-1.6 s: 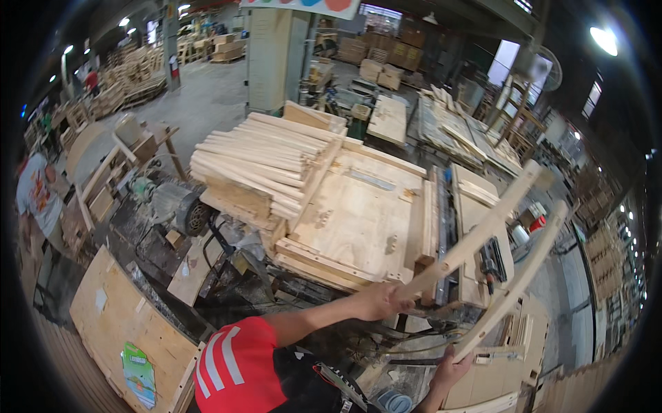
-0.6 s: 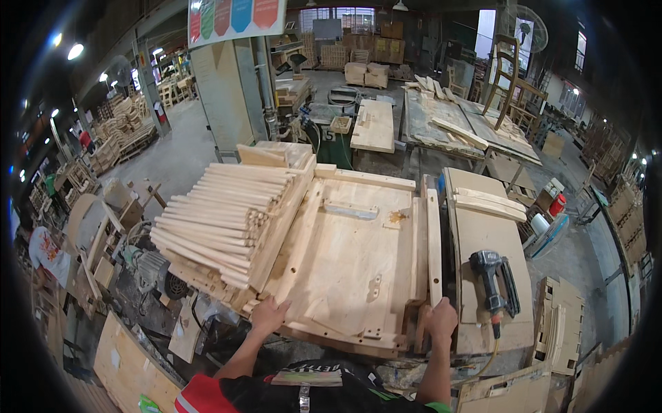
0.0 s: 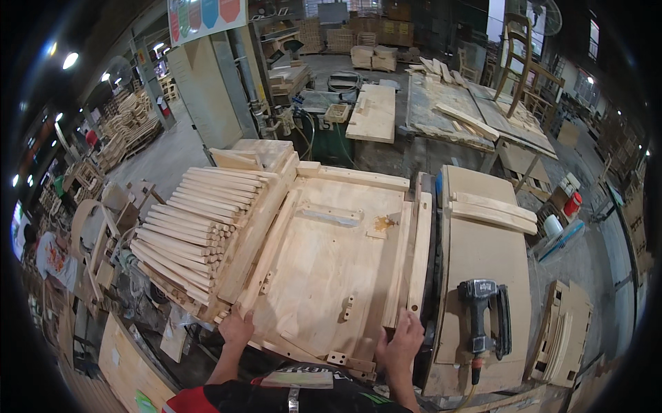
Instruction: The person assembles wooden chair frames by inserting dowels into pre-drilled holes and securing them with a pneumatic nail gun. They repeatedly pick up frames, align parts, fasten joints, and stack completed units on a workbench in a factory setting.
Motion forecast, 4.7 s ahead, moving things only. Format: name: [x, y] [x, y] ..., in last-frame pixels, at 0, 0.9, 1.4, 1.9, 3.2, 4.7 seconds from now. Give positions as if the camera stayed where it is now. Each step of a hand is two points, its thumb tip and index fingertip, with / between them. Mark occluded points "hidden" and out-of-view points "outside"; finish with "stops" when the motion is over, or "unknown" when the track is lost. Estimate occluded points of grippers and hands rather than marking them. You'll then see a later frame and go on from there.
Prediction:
long curved wooden chair leg: [269, 248] [266, 259] [264, 243] [258, 256] stops
long curved wooden chair leg: [420, 258] [404, 261] stops
left hand: [252, 312]/[237, 306] [240, 307]/[233, 306] [240, 306]/[233, 303] [231, 304]/[235, 301] [300, 291]/[305, 293] [280, 285]/[286, 289]
right hand: [383, 331]/[405, 311] [260, 253]/[268, 253] [209, 259]/[209, 248] [226, 267]/[231, 263] [329, 313]/[331, 302] [313, 290]/[318, 277]

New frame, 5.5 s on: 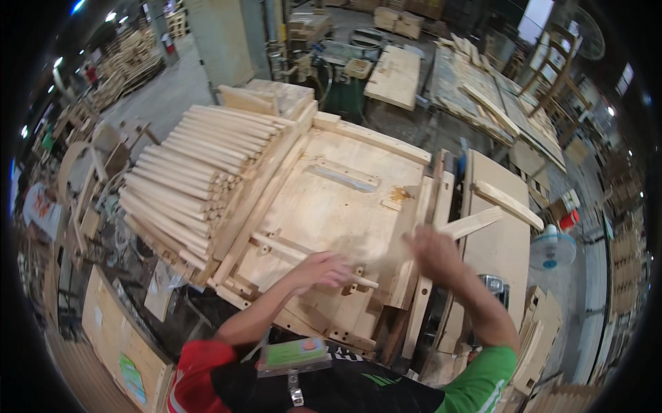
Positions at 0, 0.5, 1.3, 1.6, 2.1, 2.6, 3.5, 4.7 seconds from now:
long curved wooden chair leg: [263, 204] [263, 204] [275, 185] [275, 183] [277, 180] [280, 178] [274, 188] [274, 188]
long curved wooden chair leg: [427, 277] [427, 277] [427, 277] [427, 277] [427, 277] [427, 277] [420, 251] [397, 251]
round wooden dowel rail: [310, 260] [313, 257] [313, 257] [313, 257] [313, 257] [313, 257] [326, 264] [317, 261]
curved flat wooden back slat: [465, 225] [368, 192] [354, 155] [352, 157] [354, 168] [360, 170] stops
left hand: [340, 260]/[347, 262] [386, 259]/[386, 242] [290, 195]/[286, 195] [290, 194]/[287, 194] [289, 197]/[286, 195] [288, 192]/[285, 190] [343, 274]/[347, 267] [347, 281]/[352, 271]
right hand: [421, 254]/[407, 238] [367, 241]/[375, 227] [368, 166]/[364, 149] [368, 167]/[364, 152] [360, 170]/[360, 166] [353, 232]/[369, 216] [373, 289]/[375, 288] [366, 309]/[377, 313]

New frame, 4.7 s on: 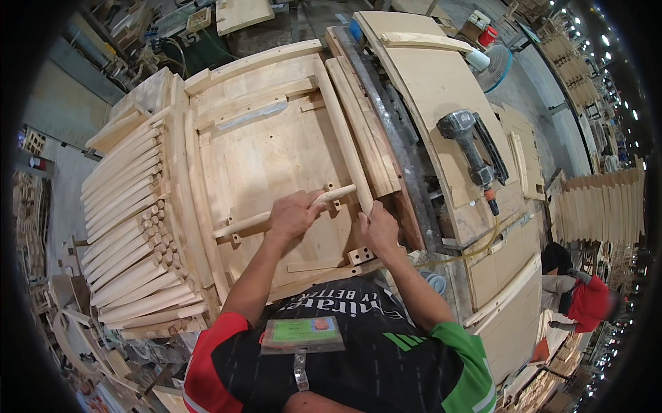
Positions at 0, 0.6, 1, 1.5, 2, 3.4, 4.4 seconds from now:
curved flat wooden back slat: [253, 103] [255, 101] [257, 101] [255, 102] [248, 102] [249, 99] [239, 103]
left hand: [325, 205]/[321, 193] [297, 104]/[286, 92] [300, 95]/[292, 81] [299, 96]/[294, 81] [298, 93]/[289, 80] [279, 110]/[261, 87] [296, 110]/[274, 99]
right hand: [360, 215]/[372, 211] [365, 222]/[377, 218] [367, 228]/[379, 223] [368, 228]/[380, 221] [370, 227]/[380, 219] [320, 254]/[325, 248] [461, 138]/[475, 125]

